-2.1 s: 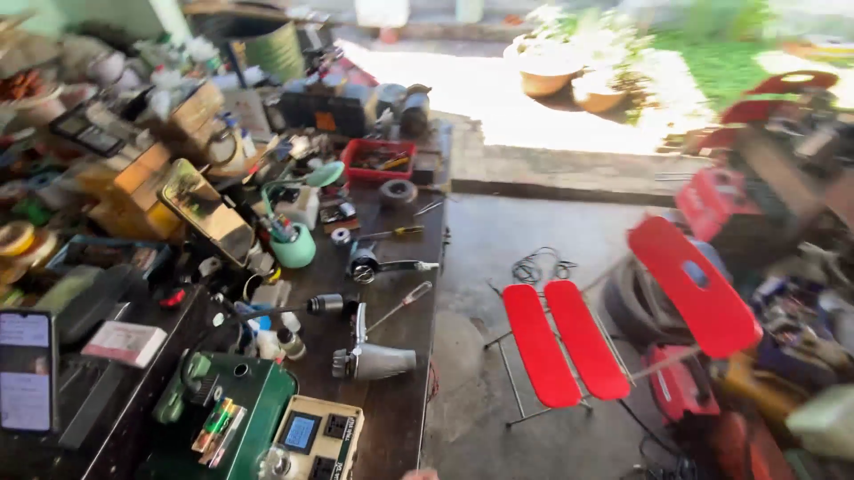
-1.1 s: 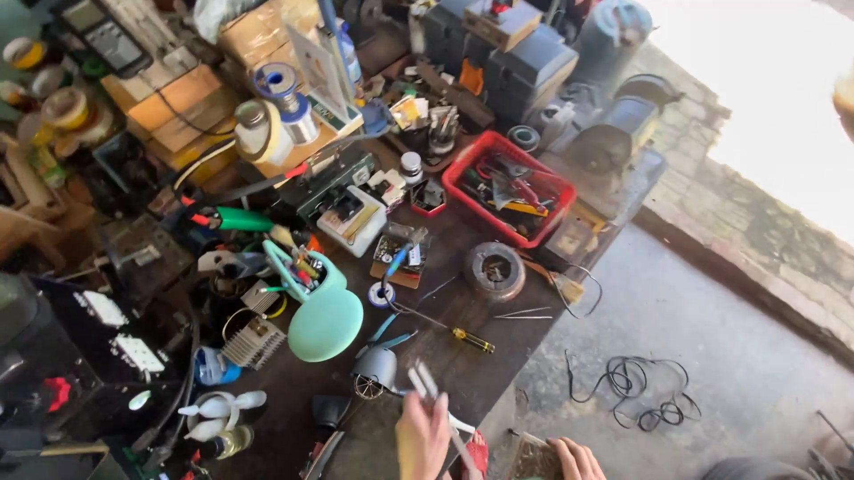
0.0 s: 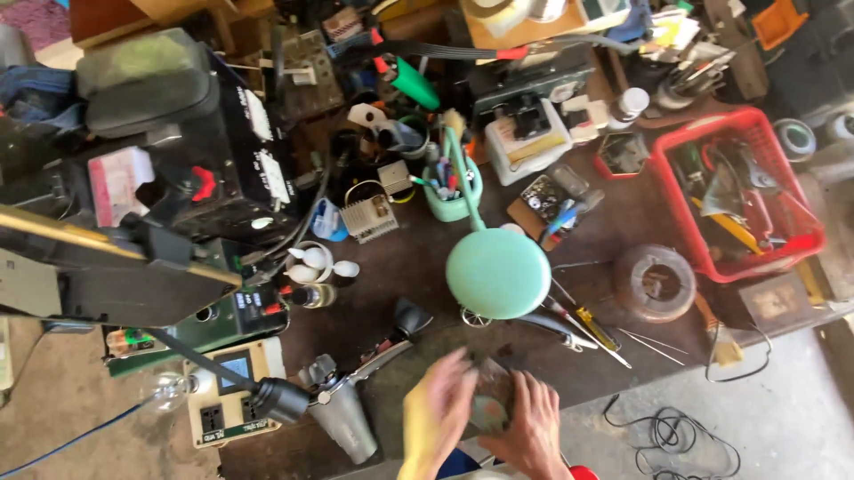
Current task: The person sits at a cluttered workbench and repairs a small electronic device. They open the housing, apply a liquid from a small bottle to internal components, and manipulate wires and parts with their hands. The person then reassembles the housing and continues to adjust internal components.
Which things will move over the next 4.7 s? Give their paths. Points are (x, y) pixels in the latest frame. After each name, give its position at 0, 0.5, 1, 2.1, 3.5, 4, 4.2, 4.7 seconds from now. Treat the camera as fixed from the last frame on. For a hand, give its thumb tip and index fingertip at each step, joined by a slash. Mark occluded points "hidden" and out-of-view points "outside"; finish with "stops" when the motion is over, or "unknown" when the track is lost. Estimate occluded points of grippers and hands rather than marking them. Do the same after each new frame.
clear box of screws: (488, 400) (456, 381) stops
clear box lid with teal label: (490, 397) (473, 375) (542, 363) stops
grey hair dryer body with exposed fan: (339, 413) (334, 401) (344, 394) (352, 422) (358, 418) (349, 422) (327, 428) (312, 437)
thin curved silver trim strip: hidden hidden hidden (374, 441) (381, 436) (375, 446) (393, 430) (386, 438)
left hand: (472, 375)/(465, 350) (363, 399)/(310, 414) (344, 423)/(332, 372) (358, 446)/(343, 390) (369, 446)/(345, 390) (364, 444)/(337, 394) (336, 447)/(303, 404) (335, 430)/(334, 401)
right hand: (488, 440)/(516, 372) (455, 403)/(506, 355) (511, 382)/(577, 348) (374, 440)/(380, 430) (416, 444)/(423, 430) (419, 457)/(423, 459) (425, 446)/(433, 445) (410, 446)/(419, 445)

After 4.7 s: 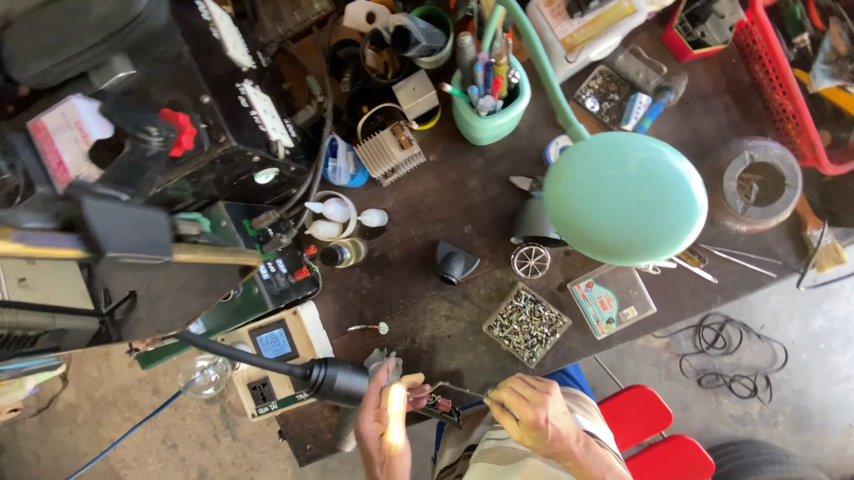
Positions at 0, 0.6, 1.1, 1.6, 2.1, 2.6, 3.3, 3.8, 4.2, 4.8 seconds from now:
grey hair dryer rear housing with handle: (535, 223) (535, 223) (535, 223) (535, 223) (535, 223) (522, 292) (500, 409) (480, 433) stops
thin curved silver trim strip: (447, 387) (392, 443) (434, 443) (476, 344) (476, 343) (477, 355) stops
left hand: (400, 392)/(391, 362) (327, 433)/(331, 408) (399, 421)/(403, 399) (443, 335)/(426, 315) (458, 307)/(455, 293) (538, 234)/(530, 207) (475, 396)/(473, 375) (449, 406)/(457, 400) (463, 415)/(471, 401) (446, 418)/(461, 396)
right hand: (483, 399)/(493, 397) (396, 329)/(385, 324) (407, 320)/(408, 321) (488, 339)/(488, 331) (501, 347)/(501, 348) (611, 237)/(616, 239) (548, 404)/(527, 390) (537, 426)/(507, 418) (533, 435)/(504, 424) (541, 434)/(513, 427)

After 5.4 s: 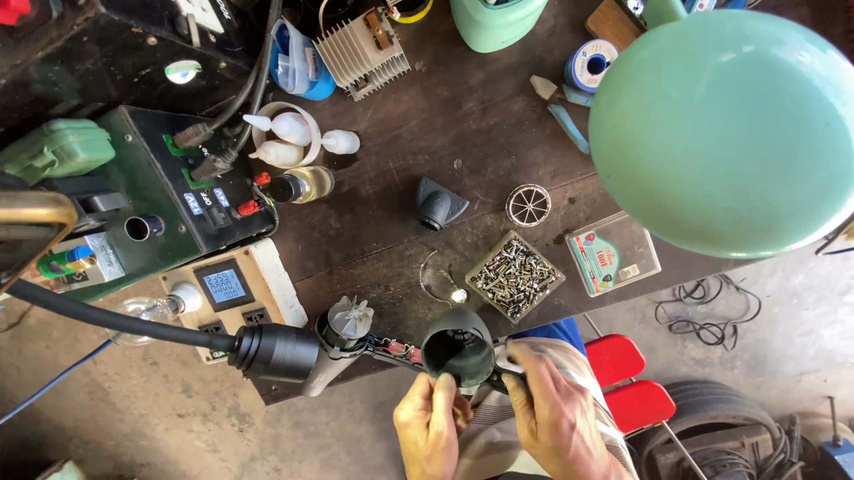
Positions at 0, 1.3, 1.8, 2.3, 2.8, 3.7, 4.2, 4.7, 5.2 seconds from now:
grey hair dryer rear housing with handle: (459, 349) (488, 360) (498, 358) (496, 362) (496, 368) (504, 370) (508, 375) (518, 349) (514, 361)
left hand: (448, 377)/(453, 409) (466, 371)/(470, 383) (481, 381)/(497, 370) (473, 378)/(493, 379) (486, 383)/(477, 392) (492, 365)/(497, 368) (496, 363)/(500, 367) (495, 356)/(508, 356) (492, 357)/(499, 367)
right hand: (508, 379)/(509, 348) (498, 354)/(504, 321) (508, 363)/(521, 316) (490, 393)/(520, 323) (489, 403)/(525, 330) (499, 418)/(548, 340) (508, 422)/(562, 349) (547, 378)/(576, 313) (520, 410)/(568, 335)

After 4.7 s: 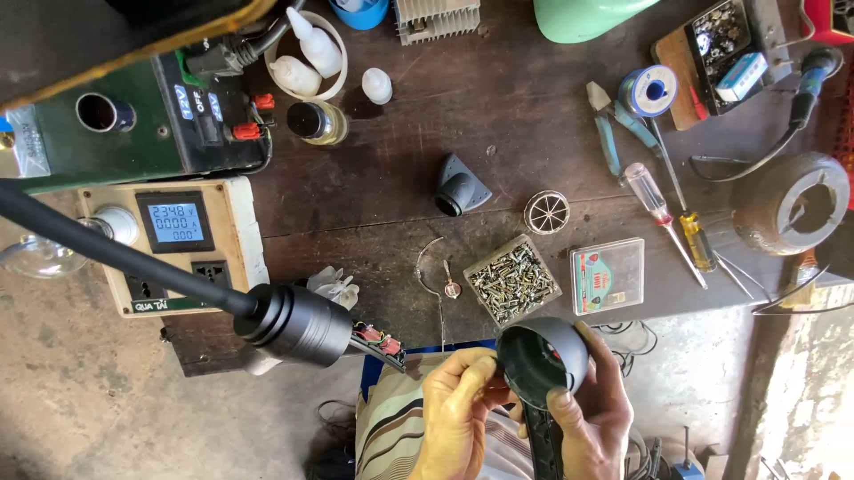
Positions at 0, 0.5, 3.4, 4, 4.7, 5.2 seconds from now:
grey hair dryer rear housing with handle: (542, 360) (534, 370) (621, 156) stops
small white glue bottle: (319, 49) hidden (298, 16) (452, 341) (401, 303) (405, 307)
white conical bottle cap: (298, 21) hidden hidden (503, 376) (542, 153) (542, 153)
left hand: (488, 360)/(502, 362) (487, 361)/(492, 373) (334, 365)/(346, 349) (452, 341)/(453, 303) (426, 314)/(398, 278) (396, 345)/(400, 337)
right hand: (561, 394)/(581, 329) (513, 422)/(568, 350) (326, 23)/(339, 46) (468, 360)/(475, 346) (495, 203)/(528, 165) (418, 350)/(430, 308)

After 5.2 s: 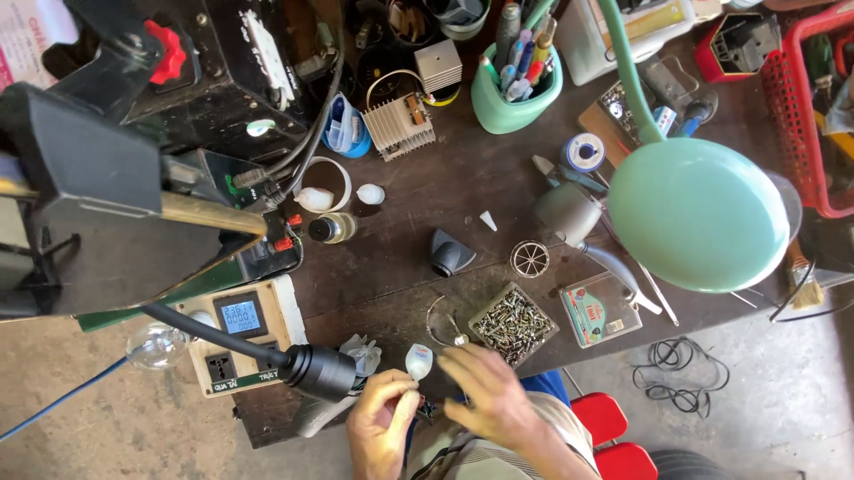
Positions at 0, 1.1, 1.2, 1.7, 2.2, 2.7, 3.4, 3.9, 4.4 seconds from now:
thin curved silver trim strip: (440, 341) (455, 363) (447, 374) (425, 405) (445, 401) (441, 396) (442, 392) (445, 397) (446, 399)
small white glue bottle: (419, 361) (588, 392) (587, 399) (623, 426) (609, 420) (596, 427) (595, 437) stops
left hand: (416, 395)/(418, 387) (429, 315)/(426, 310) (432, 321)/(430, 316) (429, 353)/(431, 341) (448, 404)/(454, 398) (444, 397)/(449, 391) (445, 395)/(451, 387) (448, 400)/(452, 392) (450, 403)/(455, 395)
right hand: (441, 399)/(443, 360) (594, 411)/(592, 376) (593, 421)/(601, 386) (616, 442)/(626, 407) (609, 436)/(615, 402) (590, 442)/(604, 411) (589, 453)/(604, 417) (586, 453)/(601, 421) (585, 455)/(600, 423)

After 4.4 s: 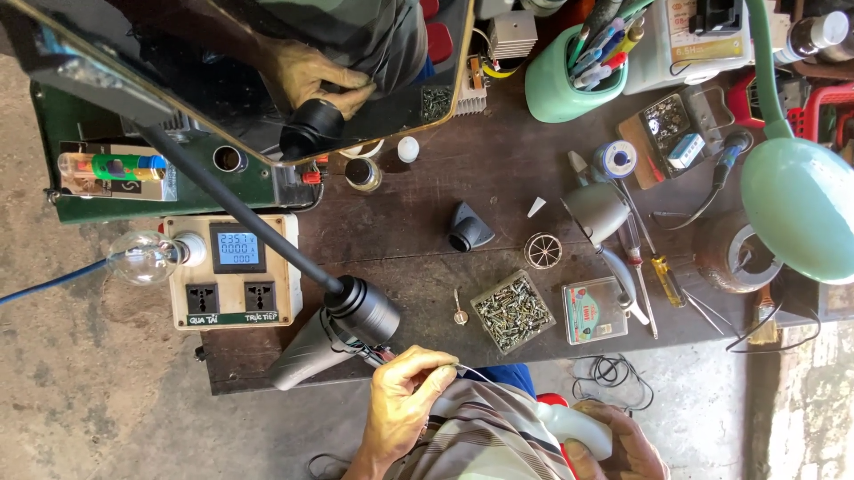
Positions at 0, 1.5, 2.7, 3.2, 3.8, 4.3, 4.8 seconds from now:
thin curved silver trim strip: (451, 367) (409, 374) (452, 384) (454, 379) (441, 367) (462, 387) (452, 424)
small white glue bottle: (576, 428) (503, 258) stops
left hand: (454, 371)/(460, 364) (398, 360)/(399, 352) (435, 401)/(433, 385) (433, 415)/(426, 394) (457, 382)/(430, 353) (464, 400)/(468, 395) (455, 433)/(448, 405)
right hand: (569, 439)/(586, 411) (493, 267)/(514, 253) (484, 373)/(475, 365) (497, 396)/(492, 380) (482, 379)/(463, 372) (464, 383)/(467, 361) (476, 426)/(479, 403)

